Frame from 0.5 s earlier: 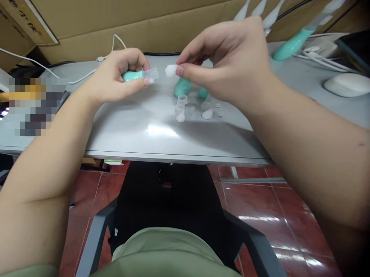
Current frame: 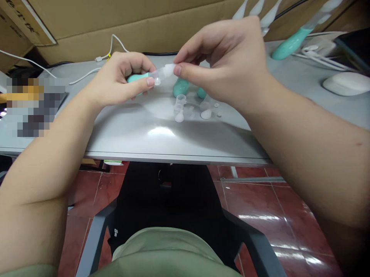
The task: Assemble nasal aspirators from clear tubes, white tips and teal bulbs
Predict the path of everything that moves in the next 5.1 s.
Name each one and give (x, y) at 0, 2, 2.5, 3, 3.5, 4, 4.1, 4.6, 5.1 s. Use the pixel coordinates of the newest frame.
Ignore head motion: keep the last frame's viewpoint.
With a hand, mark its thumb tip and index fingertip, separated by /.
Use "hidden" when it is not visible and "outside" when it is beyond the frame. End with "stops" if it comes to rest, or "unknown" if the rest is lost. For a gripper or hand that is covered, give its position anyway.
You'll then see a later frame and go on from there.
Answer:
teal bulb: (137, 79) (143, 80) (143, 86) (144, 77) (144, 77) hidden hidden hidden hidden
clear tube: (156, 76) (160, 75) (141, 70) (141, 68) (141, 68) (141, 68) (141, 68) hidden hidden
white tip: (169, 70) (172, 66) (139, 55) stops
white tip: (179, 117) (179, 117) (179, 117) (179, 117) (177, 117) (175, 116) (177, 115) (184, 77) (186, 79)
left hand: (162, 84)/(155, 84) (168, 88)/(159, 81) (149, 87)/(140, 70) unknown
right hand: (161, 72)/(170, 69) (173, 72)/(166, 63) (194, 107)/(189, 103) (190, 120)/(188, 116) (188, 117)/(190, 119) (188, 116)/(188, 120) (187, 116)/(189, 121) (196, 71)/(193, 74) (187, 75)/(188, 75)

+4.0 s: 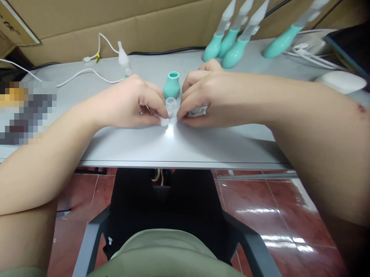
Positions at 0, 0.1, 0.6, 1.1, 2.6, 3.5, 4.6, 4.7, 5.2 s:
white tip: (164, 121) (166, 120) (170, 80) (173, 82) (173, 86) (172, 80) (173, 91) (172, 89) (172, 95)
left hand: (161, 126)/(166, 125) (162, 124)/(166, 122) (171, 95)/(162, 77) (196, 63)/(195, 45) (186, 100)/(178, 87) (181, 112)/(177, 80) (188, 103)/(176, 96) (185, 107)/(179, 94) (180, 107)/(172, 101)
right hand: (180, 119)/(180, 123) (178, 118)/(181, 124) (182, 74)/(180, 76) (173, 78)/(175, 77) (164, 91)/(179, 84) (175, 76)/(181, 78) (167, 111)/(181, 88) (168, 108)/(182, 85) (167, 115)/(182, 88)

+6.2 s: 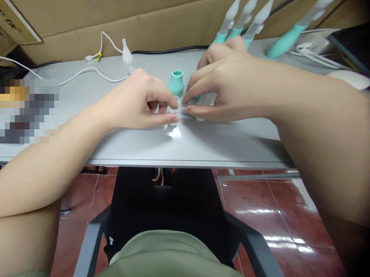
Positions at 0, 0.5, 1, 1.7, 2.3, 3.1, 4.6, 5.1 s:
clear tube: (175, 103) (176, 102) (173, 92) (173, 74) (174, 78) (173, 82) (177, 83) (186, 49)
small white valve cap: hidden hidden hidden (181, 72) (181, 78) (180, 82) (181, 82) hidden
left hand: (170, 119)/(174, 116) (172, 111)/(177, 104) (175, 102)/(179, 95) (183, 73)/(185, 65) (187, 77)/(188, 70) (189, 85)/(188, 78) (187, 82)/(193, 60) (207, 59)/(195, 50)
right hand: (184, 117)/(188, 111) (182, 118)/(188, 114) (183, 95)/(182, 96) (181, 67)/(178, 68) (170, 78)/(178, 72) (167, 88)/(181, 80) (172, 83)/(171, 76) (176, 68)/(175, 58)

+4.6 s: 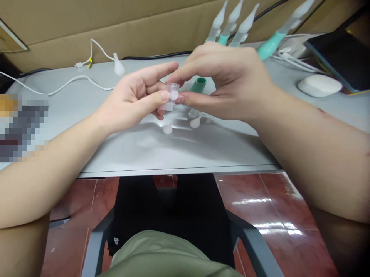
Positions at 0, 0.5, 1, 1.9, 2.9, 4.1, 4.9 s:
teal bulb: (169, 104) (169, 104) (169, 104) (169, 94) (160, 85) (157, 83) (158, 86)
clear tube: (171, 96) (178, 70) (175, 69) (184, 72) (186, 67) (184, 74) (183, 79)
small white valve cap: (174, 95) hidden hidden (184, 70) (188, 61) (186, 71) (184, 78)
left hand: (180, 96)/(184, 72) (198, 79)/(186, 68) (180, 82)/(208, 32) (174, 95)/(174, 90) (185, 85)/(179, 86) (177, 87)/(176, 81) (169, 88)/(177, 85)
right hand: (166, 98)/(164, 88) (169, 86)/(167, 72) (179, 77)/(171, 71) (180, 83)/(180, 65) (191, 73)/(180, 58) (180, 81)/(174, 72) (175, 96)/(177, 78)

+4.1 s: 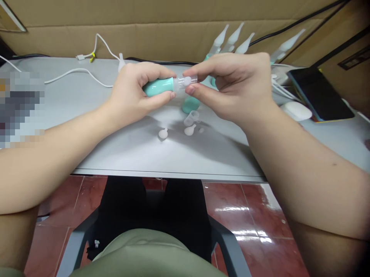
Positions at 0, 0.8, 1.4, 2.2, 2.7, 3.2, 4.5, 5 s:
teal bulb: (158, 87) (158, 90) (159, 90) (161, 92) (158, 92) (157, 92) (157, 97) (157, 96)
clear tube: (184, 83) (183, 87) (183, 88) (183, 89) (174, 82) (174, 84) (173, 90) (174, 90)
white tip: (163, 134) (163, 134) (163, 134) (163, 134) (163, 134) (176, 115) (188, 83) (186, 88)
small white valve cap: (187, 81) (184, 87) (185, 87) (182, 88) (172, 79) (172, 80) (172, 87) (173, 88)
left hand: (177, 95)/(176, 88) (169, 94)/(177, 92) (169, 94)/(177, 92) (172, 97)/(178, 98) (164, 97)/(173, 90) (171, 95)/(169, 93) (168, 95)/(173, 96) (167, 96)/(173, 97)
right hand: (181, 89)/(176, 80) (174, 102)/(178, 86) (174, 102)/(176, 86) (172, 103)/(174, 89) (167, 120)/(175, 110) (171, 116)/(178, 112) (177, 91)/(185, 77) (179, 93)/(184, 85)

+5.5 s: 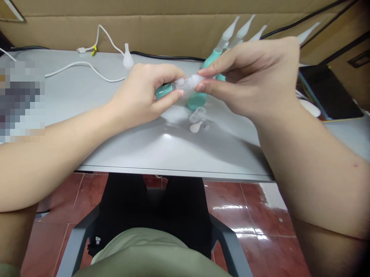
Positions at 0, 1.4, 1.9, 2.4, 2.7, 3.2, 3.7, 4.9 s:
teal bulb: (164, 92) (172, 96) (171, 93) stops
clear tube: (182, 85) (174, 79) (174, 79) (173, 78) (173, 78) (173, 78) hidden hidden
white tip: (195, 81) (181, 63) stops
white tip: (195, 127) (195, 127) (195, 127) (196, 129) (196, 130) (193, 129) (188, 86) (191, 78)
small white valve cap: (180, 82) (172, 79) (171, 78) (171, 78) (171, 78) (171, 78) hidden hidden
left hand: (175, 92)/(178, 96) (202, 77)/(188, 63) (196, 111)/(221, 99) (185, 125)/(194, 127) (184, 126)/(188, 129) (184, 126)/(188, 131) (197, 81)/(186, 84) (184, 83)/(185, 82)
right hand: (185, 87)/(195, 80) (210, 69)/(211, 74) (203, 122)/(209, 111) (201, 127)/(205, 124) (204, 126)/(207, 126) (198, 126)/(206, 123) (204, 94)/(206, 84) (188, 79)/(193, 73)

